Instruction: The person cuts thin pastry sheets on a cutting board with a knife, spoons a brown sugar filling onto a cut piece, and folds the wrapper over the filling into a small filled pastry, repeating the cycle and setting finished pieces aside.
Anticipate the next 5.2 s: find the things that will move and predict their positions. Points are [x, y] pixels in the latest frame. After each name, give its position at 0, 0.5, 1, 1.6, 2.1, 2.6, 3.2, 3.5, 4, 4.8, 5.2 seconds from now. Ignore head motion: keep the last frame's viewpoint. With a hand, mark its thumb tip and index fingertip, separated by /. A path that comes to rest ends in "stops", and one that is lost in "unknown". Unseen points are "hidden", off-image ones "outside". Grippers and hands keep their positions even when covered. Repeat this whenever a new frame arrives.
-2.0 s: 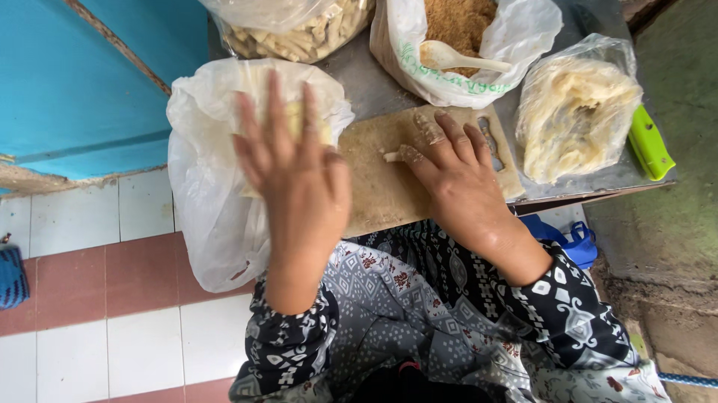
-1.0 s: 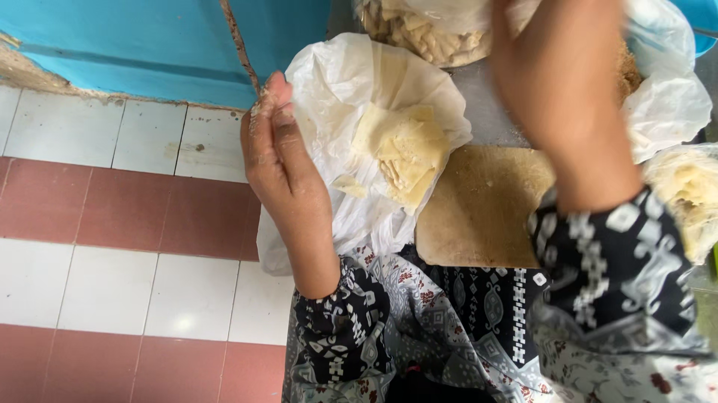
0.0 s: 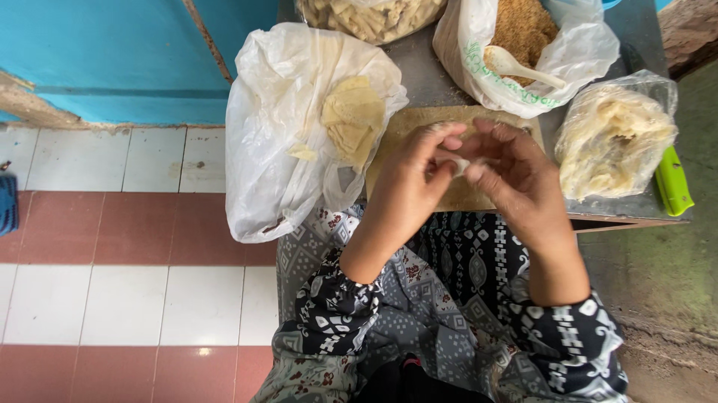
square pastry wrapper: [451, 163] [445, 195] [449, 176] [471, 175] [471, 175] [477, 183] [456, 187] [461, 193] [488, 205] [462, 199] [474, 200]
small torn pastry scrap: [302, 152] [302, 152] [346, 164] [399, 179] [453, 214] [458, 189] hidden hidden hidden hidden hidden
left hand: [452, 162]/[457, 126] [447, 174]/[445, 147] [308, 157]/[303, 136] [383, 182]/[384, 173] [442, 207]/[439, 202] [446, 176]/[440, 163] [415, 173]/[408, 167] [433, 183]/[430, 173] [452, 210]/[446, 204] [435, 198]/[435, 194] [436, 203]/[443, 193]
right hand: [482, 167]/[485, 135] [467, 178]/[461, 168] [474, 155]/[475, 155] [435, 183]/[432, 170] [459, 210]/[465, 190] [482, 191]/[487, 177] [455, 208]/[459, 200] [454, 225]/[453, 211] [474, 216]/[484, 176] [458, 206]/[465, 177] [473, 204]/[477, 176]

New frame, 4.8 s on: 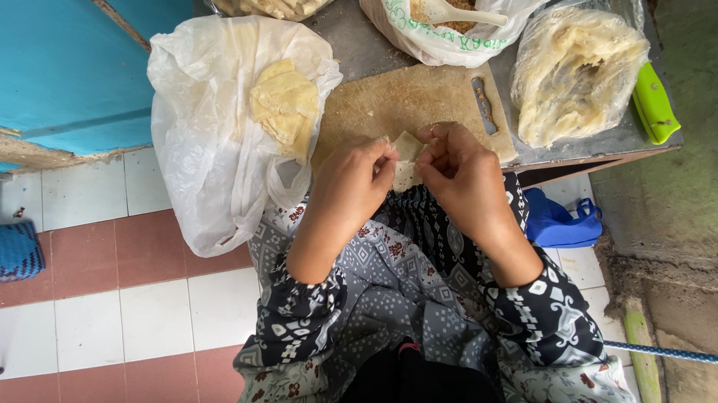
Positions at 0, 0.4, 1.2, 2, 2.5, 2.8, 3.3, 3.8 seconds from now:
white plastic spoon: [452, 13] [452, 13] [452, 13] [452, 13] [453, 12] [455, 4] outside outside
left hand: [391, 164]/[391, 159] [394, 169]/[399, 157] [391, 180]/[380, 151] [387, 164]/[372, 143] [398, 160]/[385, 159] [402, 162]/[392, 149] [395, 162]/[388, 138] [398, 162]/[388, 135]
right hand: [421, 167]/[423, 135] [434, 163]/[431, 132] [595, 96]/[561, 84] [456, 163]/[412, 130] [492, 16]/[497, 5] [493, 10]/[495, 9] outside outside

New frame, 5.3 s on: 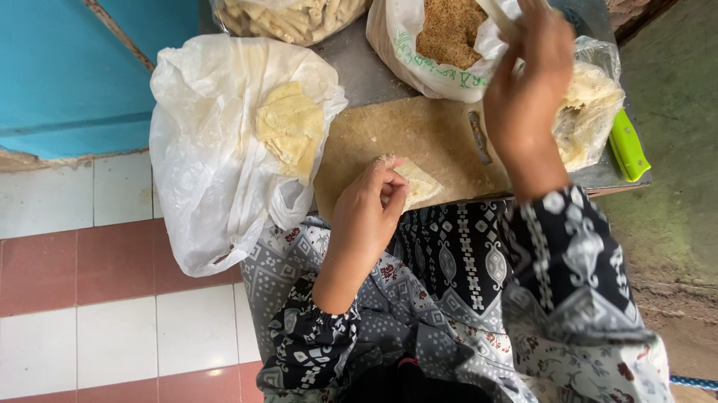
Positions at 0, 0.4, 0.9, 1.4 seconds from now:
white plastic spoon: [499, 17] [472, 20] stops
left hand: [404, 186]/[400, 165] [405, 190]/[402, 186] stops
right hand: [508, 44]/[511, 8] [440, 184]/[451, 179] [429, 179]/[433, 165] [430, 201]/[424, 188]

